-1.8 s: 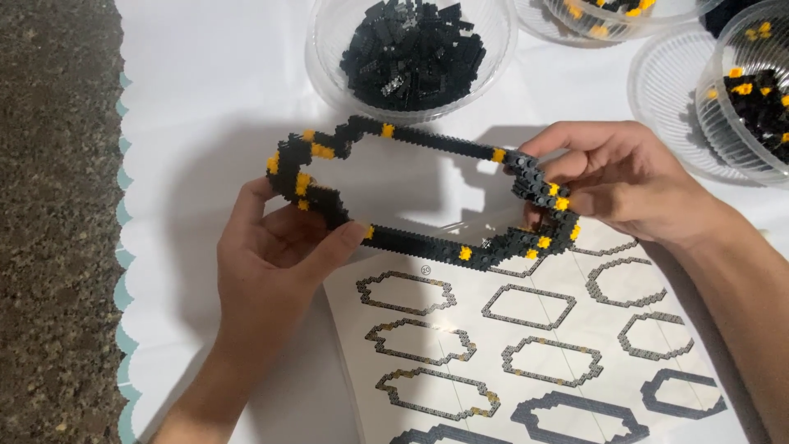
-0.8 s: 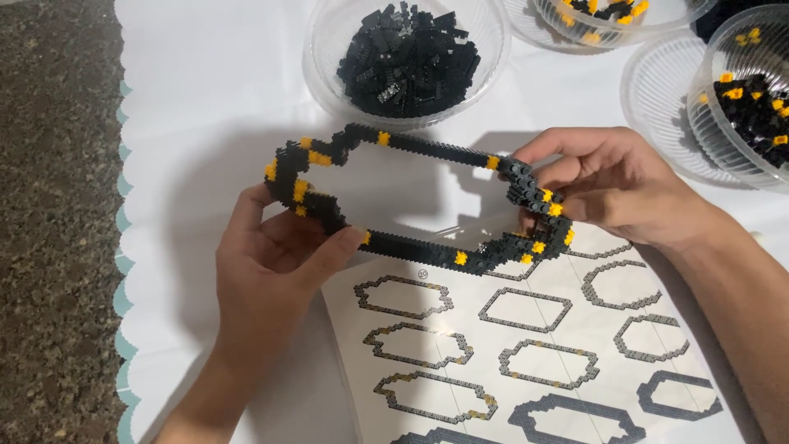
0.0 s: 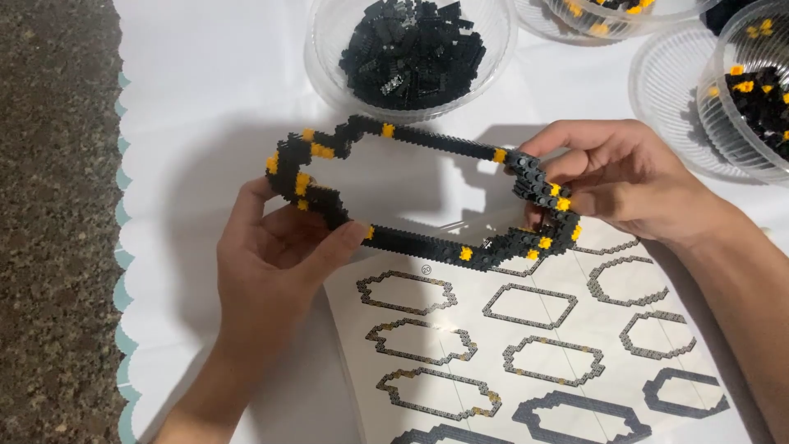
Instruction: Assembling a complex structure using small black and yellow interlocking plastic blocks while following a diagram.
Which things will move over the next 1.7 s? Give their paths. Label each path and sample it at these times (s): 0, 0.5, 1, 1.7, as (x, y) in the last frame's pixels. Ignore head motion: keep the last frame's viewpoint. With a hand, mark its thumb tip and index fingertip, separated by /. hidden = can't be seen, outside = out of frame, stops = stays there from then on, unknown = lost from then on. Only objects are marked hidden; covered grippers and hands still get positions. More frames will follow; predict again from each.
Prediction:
black and yellow block ring: (422, 194) (420, 200) (466, 244) (447, 263)
left hand: (359, 231)/(315, 190) (357, 252)/(297, 202) (417, 303)/(351, 246) (428, 333)/(343, 307)
right hand: (569, 205)/(514, 167) (592, 214)/(526, 186) (553, 228)/(593, 247) (488, 331)/(476, 181)

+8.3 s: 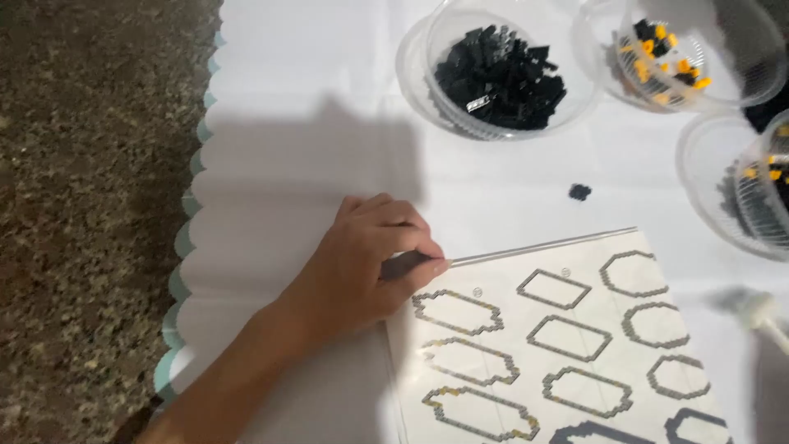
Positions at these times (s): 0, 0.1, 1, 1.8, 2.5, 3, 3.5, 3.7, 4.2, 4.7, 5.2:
small white plastic hammer: hidden (731, 362) (437, 360) (449, 362) stops
narrow black brick: hidden hidden hidden hidden hidden hidden (485, 257) (481, 259) (459, 249) (469, 252) (462, 248)
narrow black brick: hidden hidden hidden hidden hidden hidden (507, 250) (501, 260) (503, 252) (484, 255) (487, 255)
left hand: (442, 265)/(434, 271) (445, 274)/(435, 276) (443, 271)/(410, 273) (431, 221)/(408, 241) (398, 193)/(422, 211) (418, 207)/(436, 222) (463, 269)/(497, 254) (466, 270)/(496, 267) (450, 241)/(476, 255) (462, 258)/(472, 265) (453, 242)/(468, 255)

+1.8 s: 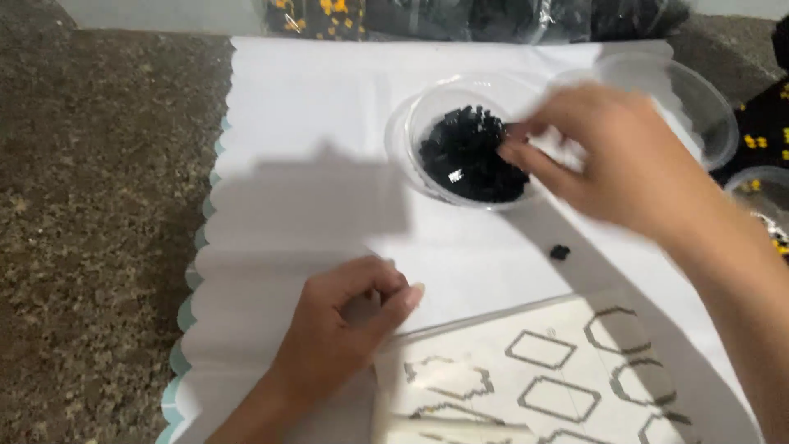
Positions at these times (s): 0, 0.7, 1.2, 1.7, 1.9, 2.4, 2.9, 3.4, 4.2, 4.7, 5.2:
narrow black brick: hidden hidden hidden (462, 330) (459, 332) (440, 320) (451, 321) (444, 318) (444, 324) stops
narrow black brick: hidden hidden hidden (482, 323) (477, 332) (483, 319) (467, 321) (469, 323) (459, 325) stops
left hand: (414, 293)/(394, 313) (383, 271)/(406, 284) (401, 283)/(419, 294) (441, 345)/(474, 325) (444, 345)/(473, 339) (431, 314)/(457, 324) (444, 327)/(455, 332) (434, 313)/(450, 324) (440, 313)/(444, 345) stops
right hand: (514, 164)/(516, 155) (495, 150)/(494, 137) unknown

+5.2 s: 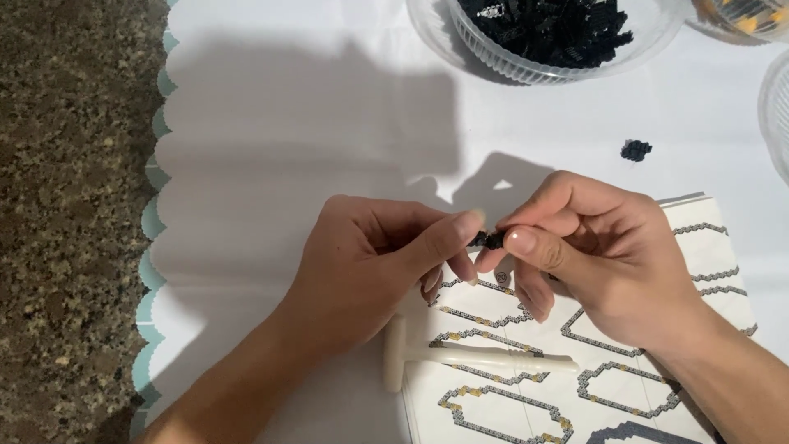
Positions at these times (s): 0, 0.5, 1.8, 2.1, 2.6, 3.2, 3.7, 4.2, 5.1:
narrow black brick: (478, 238) (474, 238) hidden (454, 221) hidden hidden (485, 237) (484, 241) (474, 238)
narrow black brick: (494, 241) (489, 239) hidden (498, 230) (506, 230) (515, 239) (502, 241) (498, 244) (483, 241)
left hand: (475, 220)/(476, 265) (472, 217)/(476, 266) (478, 235)/(488, 237) (479, 232)/(483, 234) (476, 232)/(495, 237) (475, 229)/(488, 244) (475, 228)/(489, 256) (476, 233)/(484, 249) (471, 226)/(477, 247)
right hand: (515, 241)/(511, 247) (507, 242)/(504, 244) (502, 238)/(511, 246) (491, 252)/(512, 247) (503, 249)/(504, 233) (524, 252)/(522, 234) (516, 255)/(513, 244) (514, 257)/(508, 245) (491, 262)/(491, 248)

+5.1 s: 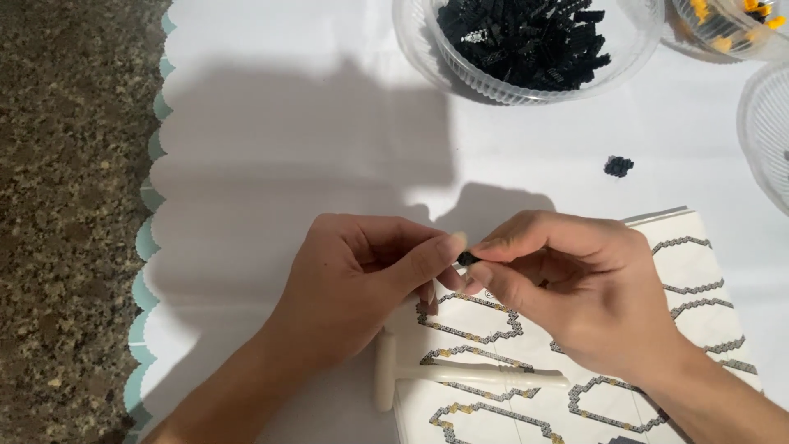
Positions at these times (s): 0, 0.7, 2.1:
narrow black brick: (461, 257) (461, 259) (435, 254)
small black block cluster: (619, 166) (619, 166) (666, 173)
left hand: (458, 246)/(465, 265) (455, 248)/(463, 265) (451, 266)/(447, 264)
right hand: (480, 280)/(478, 266) (473, 281)/(477, 267) (674, 194)/(697, 177)

